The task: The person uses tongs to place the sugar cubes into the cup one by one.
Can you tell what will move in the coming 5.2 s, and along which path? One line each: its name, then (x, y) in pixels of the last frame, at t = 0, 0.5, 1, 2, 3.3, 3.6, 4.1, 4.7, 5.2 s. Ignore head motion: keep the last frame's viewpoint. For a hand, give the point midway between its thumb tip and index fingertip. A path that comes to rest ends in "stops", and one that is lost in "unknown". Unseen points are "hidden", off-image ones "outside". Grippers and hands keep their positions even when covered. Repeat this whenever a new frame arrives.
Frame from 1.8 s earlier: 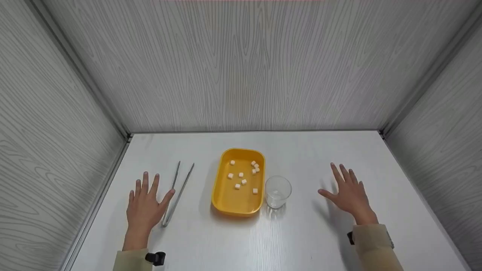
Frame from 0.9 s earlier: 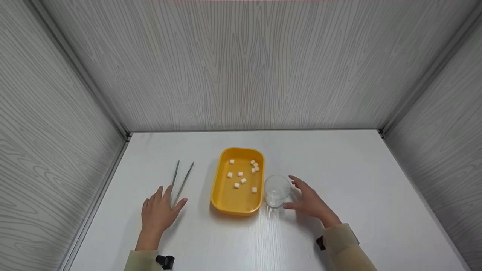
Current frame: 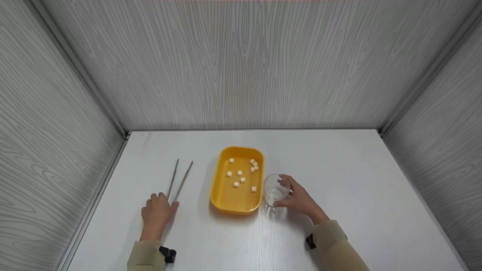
metal tongs: (175, 190) (175, 189) (172, 188) (174, 182) (210, 188) (212, 191) (214, 195) stops
left hand: (167, 198) (168, 200) (162, 198) (166, 192) (196, 195) (197, 199) (200, 200) stops

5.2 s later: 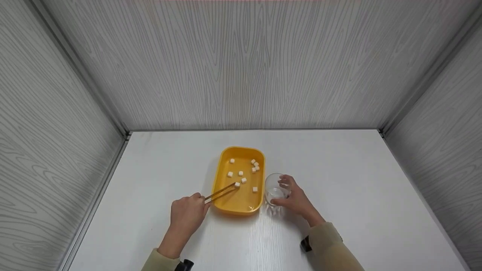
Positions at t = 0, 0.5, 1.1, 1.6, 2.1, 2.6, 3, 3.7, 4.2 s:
metal tongs: (217, 195) (213, 192) (224, 187) (241, 191) (246, 189) (227, 184) (225, 190) (228, 196) (230, 195)
white sugar cube: (237, 184) (235, 177) (252, 167) (271, 174) hidden hidden hidden hidden hidden
left hand: (204, 200) (200, 198) (209, 192) (227, 195) (230, 194) (215, 189) (212, 194) (213, 200) (214, 198)

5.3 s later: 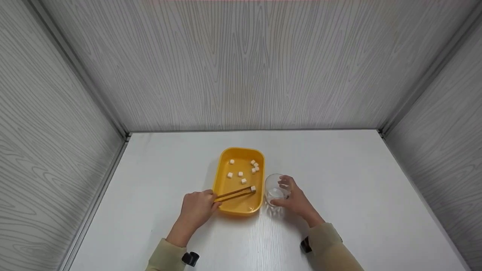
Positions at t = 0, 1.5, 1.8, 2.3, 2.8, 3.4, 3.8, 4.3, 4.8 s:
metal tongs: (230, 196) (229, 188) (234, 188) (244, 190) (245, 189) (225, 187) stops
white sugar cube: (253, 188) (256, 176) (264, 174) (274, 178) hidden hidden hidden hidden hidden
left hand: (214, 199) (214, 193) (218, 193) (227, 195) (228, 194) (212, 191) (208, 194) stops

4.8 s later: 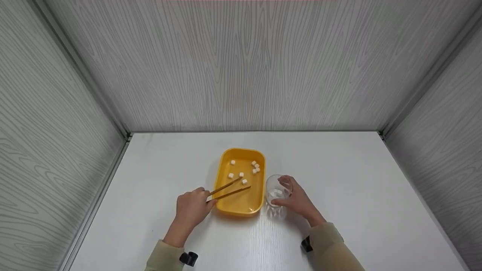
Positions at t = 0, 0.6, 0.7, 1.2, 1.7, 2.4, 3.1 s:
white sugar cube: (245, 181) (245, 181) (245, 181) (244, 181) (242, 180) (244, 175) (258, 171)

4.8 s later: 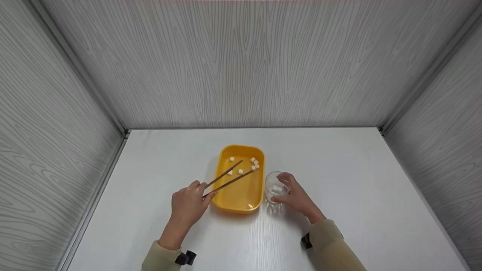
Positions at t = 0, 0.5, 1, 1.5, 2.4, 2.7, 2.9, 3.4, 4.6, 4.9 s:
white sugar cube: (230, 173) (230, 173) (230, 173) (230, 173) (231, 174) (232, 175) (232, 174) (233, 175) (238, 170) (241, 166)

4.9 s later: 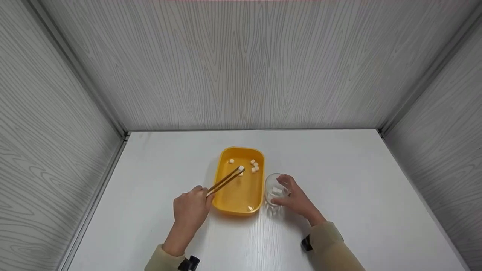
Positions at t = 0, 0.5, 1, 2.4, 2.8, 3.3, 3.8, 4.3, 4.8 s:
metal tongs: (221, 184) (229, 183) (241, 188) (219, 183) (219, 186) (223, 185) stops
white sugar cube: (241, 168) (256, 165) (270, 172) hidden hidden hidden hidden hidden hidden
left hand: (208, 190) (217, 190) (227, 195) (208, 189) (206, 192) (209, 192) stops

